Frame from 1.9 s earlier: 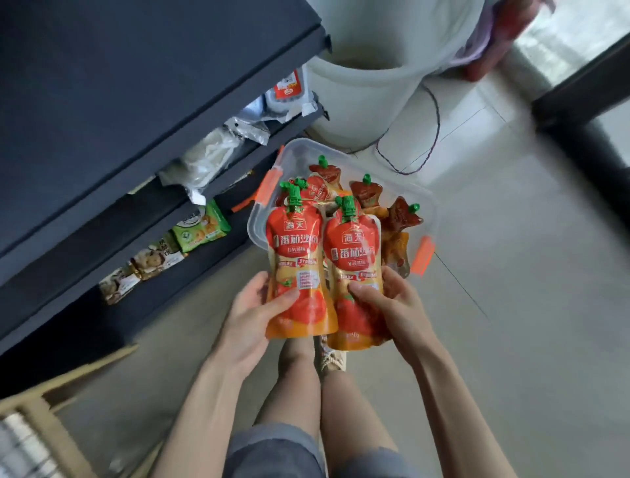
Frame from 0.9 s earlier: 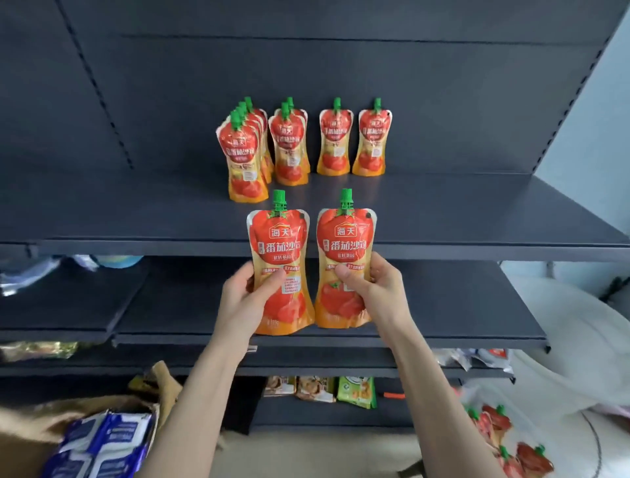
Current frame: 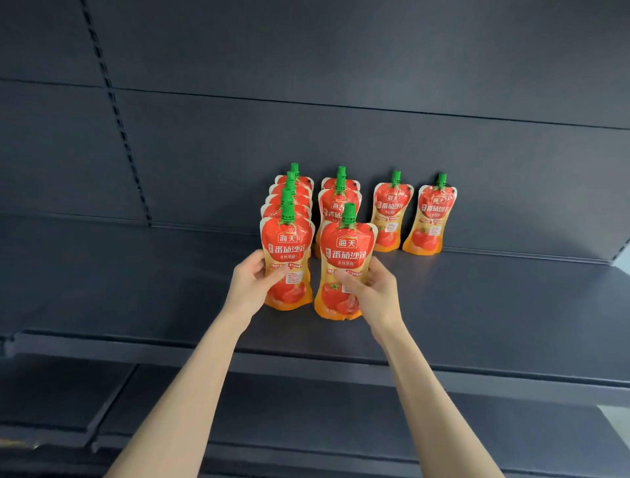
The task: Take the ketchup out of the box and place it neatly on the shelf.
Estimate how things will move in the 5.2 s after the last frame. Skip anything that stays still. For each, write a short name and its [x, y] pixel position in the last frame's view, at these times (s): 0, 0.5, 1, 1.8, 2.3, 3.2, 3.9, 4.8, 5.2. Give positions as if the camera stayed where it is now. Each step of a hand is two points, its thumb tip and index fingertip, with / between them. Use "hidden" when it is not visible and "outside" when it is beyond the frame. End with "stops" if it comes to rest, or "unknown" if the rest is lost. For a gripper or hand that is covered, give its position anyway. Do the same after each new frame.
red ketchup pouch with green cap: [345, 269] [335, 270] [332, 269] [336, 246] [337, 236] [329, 231] [329, 231] hidden hidden
left hand: [288, 267]/[284, 251] [280, 279]/[276, 262] [278, 278]/[274, 262] [282, 274]/[275, 261] [281, 274]/[275, 260] [276, 269]/[273, 258] [273, 277]/[266, 259] outside outside
right hand: [338, 269]/[344, 257] [329, 270]/[338, 256] [325, 271]/[334, 259] [331, 262]/[344, 251] [332, 253]/[344, 241] [313, 255]/[319, 248] [318, 264]/[321, 256] outside outside

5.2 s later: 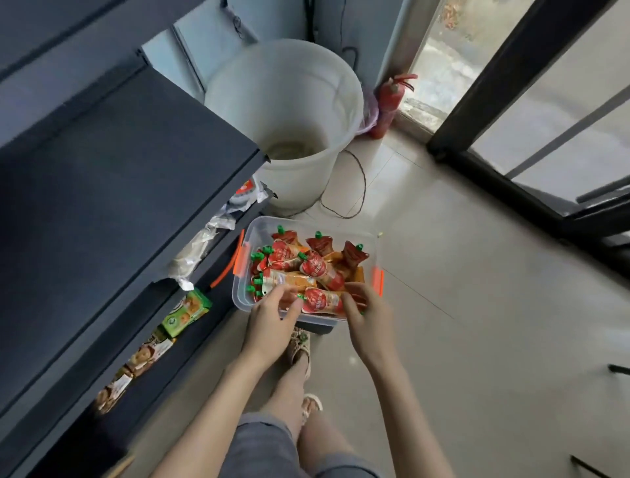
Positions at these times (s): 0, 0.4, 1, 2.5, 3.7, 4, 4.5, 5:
red ketchup pouch with green cap: [286, 283] [286, 283] [286, 283] [289, 270] [271, 336] [163, 460] hidden hidden
red ketchup pouch with green cap: [323, 271] [323, 271] [322, 269] [318, 272] [323, 342] [236, 471] hidden hidden
left hand: [300, 298]/[303, 290] [308, 261]/[307, 259] [307, 264]/[307, 267] [292, 264]/[277, 272] [275, 335]/[275, 320] outside/[174, 422] unknown
right hand: [343, 291]/[338, 283] [341, 258]/[338, 258] [322, 270]/[329, 265] [316, 269]/[321, 270] [321, 316]/[321, 319] [226, 420]/[232, 408] unknown

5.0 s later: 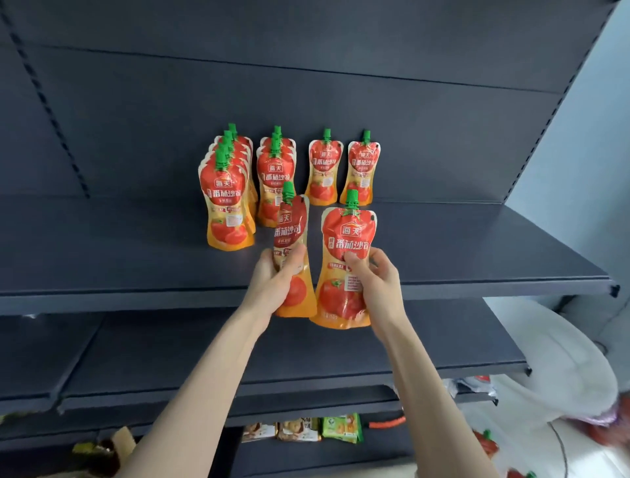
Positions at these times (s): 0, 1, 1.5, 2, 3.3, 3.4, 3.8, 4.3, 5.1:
red ketchup pouch with green cap: [291, 256] [248, 218] [233, 218] [234, 219] [274, 209] [274, 209] [274, 206] [272, 205] hidden
red ketchup pouch with green cap: [345, 266] [293, 207] [277, 196] [276, 195] [273, 165] [273, 165] [273, 165] [273, 165] hidden
left hand: [303, 242]/[297, 244] [253, 228]/[242, 221] [240, 229]/[229, 223] [238, 230]/[228, 223] [239, 225]/[212, 210] [235, 225]/[212, 211] [230, 226]/[212, 212] [226, 231]/[209, 216] [519, 442]/[521, 436]
right hand: [347, 252]/[347, 250] [292, 219]/[295, 206] [277, 207]/[287, 198] [278, 208]/[286, 199] [275, 221]/[282, 211] [275, 220]/[281, 210] [276, 218]/[282, 207] [281, 224]/[293, 209] [566, 469]/[558, 457]

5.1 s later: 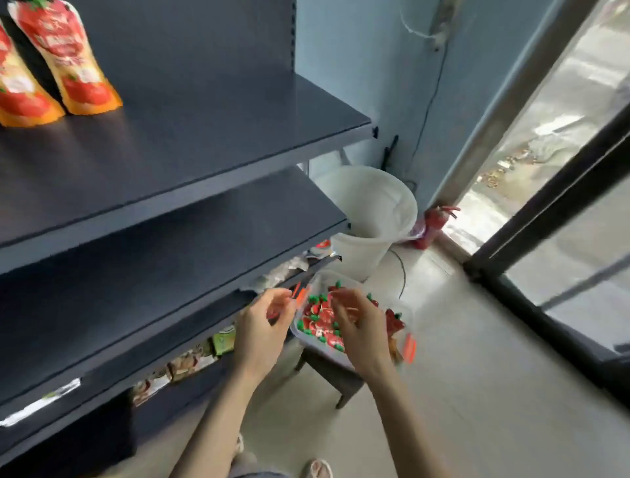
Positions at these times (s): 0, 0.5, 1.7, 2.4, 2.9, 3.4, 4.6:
red ketchup pouch with green cap: hidden [338, 315] [338, 315] [334, 317] [336, 317] [352, 300] [166, 250]
red ketchup pouch with green cap: hidden [387, 304] [364, 324] [360, 319] [363, 319] [373, 305] [234, 240]
left hand: [294, 302]/[295, 296] [369, 315]/[369, 311] [357, 319]/[356, 322] [338, 316]/[324, 319] [339, 308]/[322, 315] [350, 296]/[345, 291] [176, 246]/[173, 242]
right hand: [334, 302]/[329, 296] [399, 317]/[395, 316] [363, 328]/[369, 322] [360, 324]/[368, 331] [361, 319]/[364, 326] [372, 306]/[371, 306] [234, 231]/[223, 241]

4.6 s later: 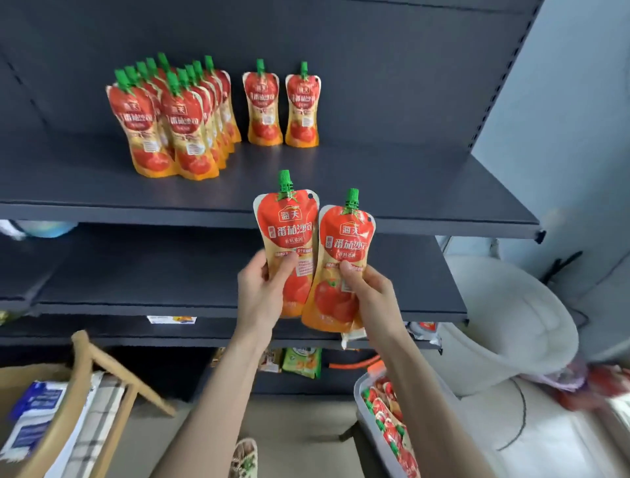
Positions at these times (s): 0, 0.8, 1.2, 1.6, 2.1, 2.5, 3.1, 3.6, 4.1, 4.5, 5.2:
red ketchup pouch with green cap: [289, 251] [214, 147] [246, 137] [259, 117] [260, 114] [260, 112] [260, 111] stops
red ketchup pouch with green cap: [340, 268] [264, 132] [291, 129] [304, 124] [299, 114] [298, 113] stops
left hand: [297, 251]/[297, 247] [213, 148]/[213, 141] [247, 144]/[243, 136] [257, 122]/[250, 115] [257, 119]/[250, 112] [257, 116]/[250, 110] [257, 116]/[251, 109] [261, 121]/[254, 108] [364, 213]/[370, 208] [443, 405]/[451, 401] [441, 420]/[441, 417]
right hand: [343, 261]/[331, 265] [268, 144]/[270, 136] [292, 139]/[295, 133] [304, 132]/[308, 126] [299, 124]/[302, 117] [298, 126]/[305, 117] [301, 125]/[308, 117] [306, 125]/[313, 120] [402, 231]/[403, 227] [492, 433]/[487, 429] [471, 445]/[468, 441]

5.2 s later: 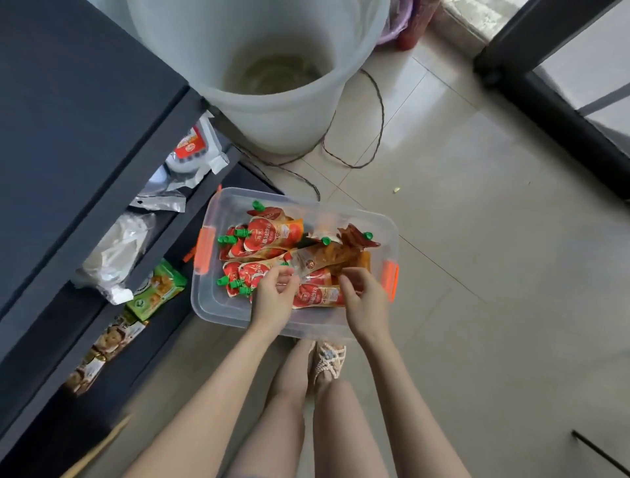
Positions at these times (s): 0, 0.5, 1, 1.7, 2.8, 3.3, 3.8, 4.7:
red ketchup pouch with green cap: [272, 234] [272, 234] [272, 234] [271, 232] [269, 252] [154, 427] hidden hidden
red ketchup pouch with green cap: [325, 256] [322, 246] [314, 246] [309, 251] [322, 264] [228, 392] hidden hidden
left hand: [298, 275]/[298, 268] [314, 243]/[315, 228] [303, 228]/[308, 223] [266, 232]/[260, 252] [257, 250]/[255, 244] [116, 391]/[126, 361] unknown
right hand: [342, 275]/[337, 271] [323, 238]/[327, 229] [315, 231]/[311, 232] [307, 233]/[307, 253] [318, 242]/[315, 262] [202, 378]/[199, 370] unknown

